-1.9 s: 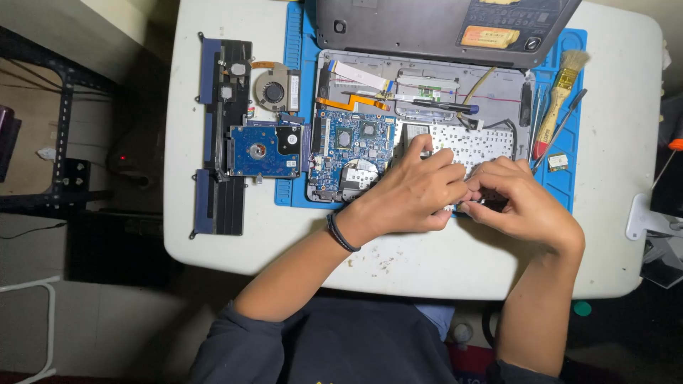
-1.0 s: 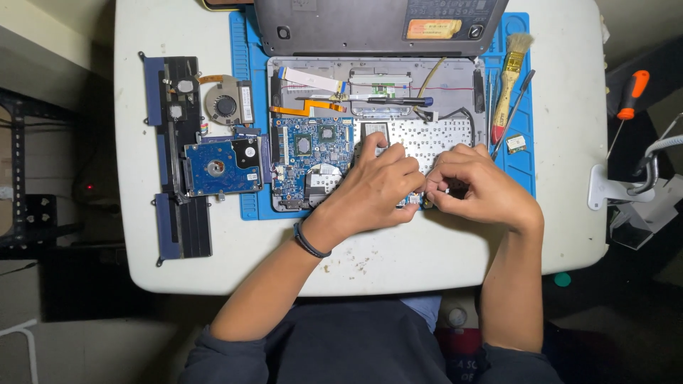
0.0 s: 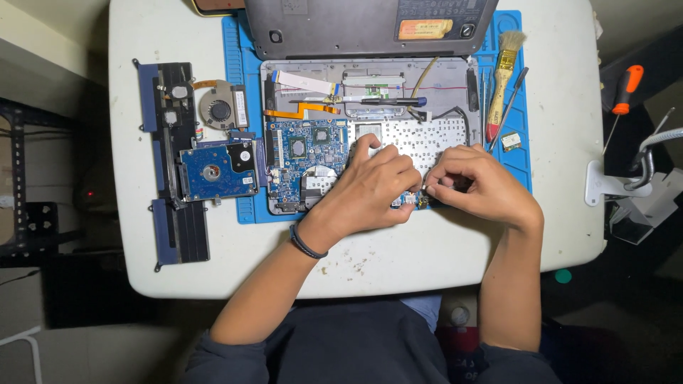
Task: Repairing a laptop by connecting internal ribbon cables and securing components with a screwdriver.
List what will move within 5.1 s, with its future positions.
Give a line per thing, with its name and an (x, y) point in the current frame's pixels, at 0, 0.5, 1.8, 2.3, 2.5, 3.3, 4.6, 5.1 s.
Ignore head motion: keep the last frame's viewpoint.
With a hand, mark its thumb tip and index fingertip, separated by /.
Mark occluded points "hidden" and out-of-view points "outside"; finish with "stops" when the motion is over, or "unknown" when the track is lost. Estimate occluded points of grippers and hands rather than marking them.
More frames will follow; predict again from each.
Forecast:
thin black cable with white connectors: (464, 115) (468, 122) (472, 132) (471, 132) (471, 131) (460, 134) (517, 144) (486, 142)
left hand: (409, 203)/(408, 192) (426, 204)/(419, 186) (436, 172)/(433, 174) (438, 182)/(433, 182) (438, 169)/(436, 171) (436, 177)/(431, 180) (375, 105)/(380, 80) (388, 100)/(406, 90)
right hand: (427, 191)/(433, 192) (461, 182)/(453, 181) (487, 149)/(479, 140) (477, 143)/(475, 142) (475, 139)/(475, 143) (468, 120)/(469, 129) (543, 142)/(536, 144) (502, 143)/(505, 147)

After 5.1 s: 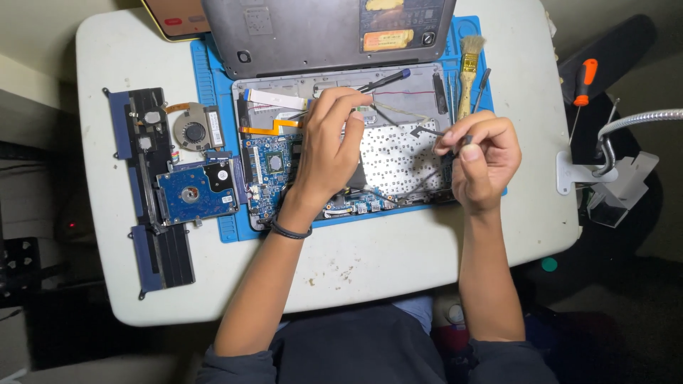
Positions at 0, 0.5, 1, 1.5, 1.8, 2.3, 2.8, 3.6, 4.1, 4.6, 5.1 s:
thin black cable with white connectors: (454, 144) (398, 141) (371, 151) (357, 125) (346, 106) (308, 119) (263, 91) (162, 216) (151, 206) stops
left hand: (356, 111)/(373, 100) (367, 128)/(375, 135) (344, 122)/(362, 114) (323, 120)/(338, 102) (315, 115)/(320, 111) (309, 118)/(344, 105) (299, 121)/(310, 66) (339, 116)/(347, 107) (345, 115)/(354, 107) (369, 130)/(369, 116) (411, 187)/(415, 173)
right hand: (468, 144)/(472, 147) (436, 131)/(451, 118) (447, 120)/(458, 114) (421, 115)/(424, 113) (432, 111)/(437, 98) (335, 129)/(321, 101) (321, 135)/(324, 144) (200, 202)/(214, 199) (210, 203)/(205, 189) (368, 137)/(361, 131) (450, 145)/(448, 142)

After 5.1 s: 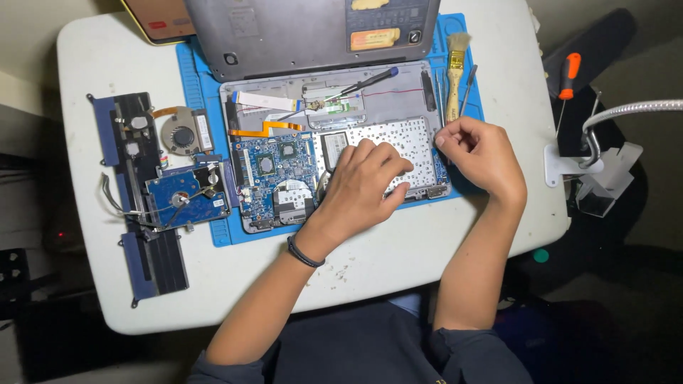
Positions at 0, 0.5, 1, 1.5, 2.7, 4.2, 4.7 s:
black precision screwdriver with blue cap: (360, 85) (360, 85) (364, 89) (427, 97) (512, 124) (505, 125) (496, 116)
left hand: (404, 184)/(407, 170) (361, 146)/(374, 139) (318, 131)/(312, 108) (340, 121)/(347, 109) (438, 144)/(446, 132) (459, 135)/(475, 132) (482, 127)/(484, 133)
right hand: (442, 141)/(440, 138) (445, 110)/(444, 104) (386, 81)/(385, 75) (461, 91)/(461, 83) (563, 102)/(551, 91) (553, 104)/(541, 92) (522, 103)/(520, 84)

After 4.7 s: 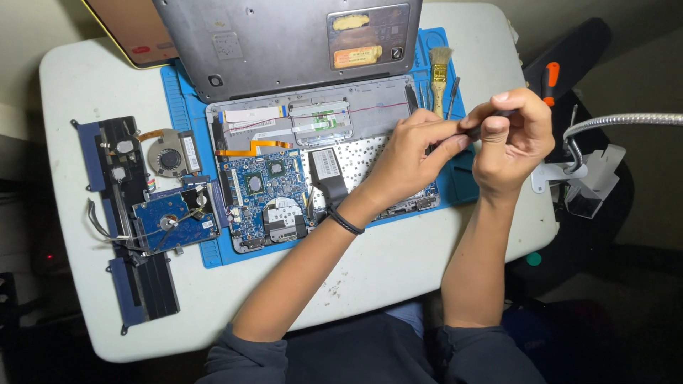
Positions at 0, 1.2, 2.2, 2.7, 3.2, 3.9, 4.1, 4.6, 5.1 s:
black precision screwdriver with blue cap: (475, 130) (480, 125) (477, 122) (480, 117) (485, 118) (489, 122) (488, 122) (481, 122) (478, 130)
left hand: (463, 140)/(465, 146) (422, 136)/(437, 127) (409, 168)/(412, 148) (410, 171)/(412, 149) (409, 170)/(411, 149) (410, 165)/(414, 153) (410, 163)/(412, 162) (423, 155)/(420, 155) (436, 167)/(423, 166)
right hand: (499, 118)/(496, 99) (505, 101)/(519, 82) (505, 98)/(527, 71) (514, 95)/(532, 62) (525, 97)/(545, 72) (539, 97)/(557, 77) (540, 96)/(562, 76) (526, 95)/(543, 74) (521, 98)/(527, 78)

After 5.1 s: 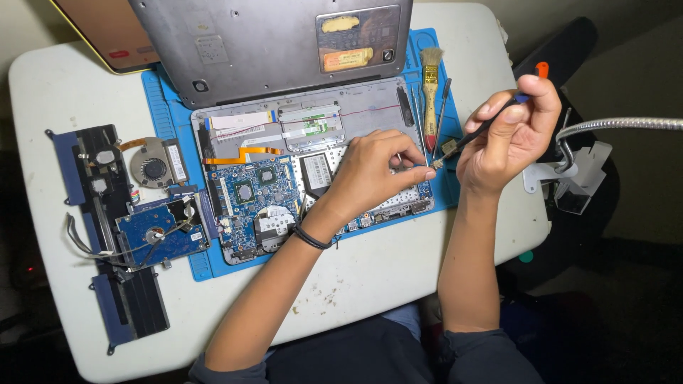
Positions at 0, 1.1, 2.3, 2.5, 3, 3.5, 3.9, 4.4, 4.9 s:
black precision screwdriver with blue cap: (474, 135) (472, 149) (477, 171) (483, 175) (474, 160) (475, 164) (477, 159) (468, 157) (478, 149)
left hand: (432, 173)/(418, 171) (442, 173)/(448, 170) (469, 185)/(468, 184) (473, 188)/(461, 185) (465, 175)/(467, 168) (472, 179)/(462, 170) (474, 173)/(466, 162) (467, 168)/(456, 162) (397, 182)/(410, 184)
right hand: (517, 103)/(523, 82) (519, 120)/(507, 115) (526, 187)/(527, 186) (527, 187)/(530, 192) (509, 163)/(522, 159) (516, 168)/(518, 159) (507, 165)/(515, 147) (504, 144)/(510, 130) (511, 119)/(530, 111)

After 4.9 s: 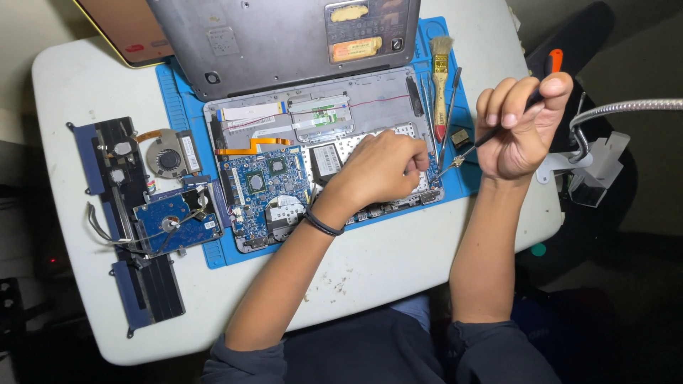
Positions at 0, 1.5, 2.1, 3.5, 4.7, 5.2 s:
black precision screwdriver with blue cap: (489, 134) (477, 121) (482, 115) (450, 113) (414, 130) (414, 133)
left hand: (407, 171)/(420, 173) (396, 176)/(403, 176) (407, 178)/(396, 180) (416, 151)/(412, 152) (390, 164)/(395, 155) (426, 191)/(423, 191)
right hand: (522, 103)/(543, 94) (520, 88)/(536, 68) (531, 82)/(554, 57) (492, 84)/(499, 67) (438, 124)/(429, 110) (444, 139)/(441, 130)

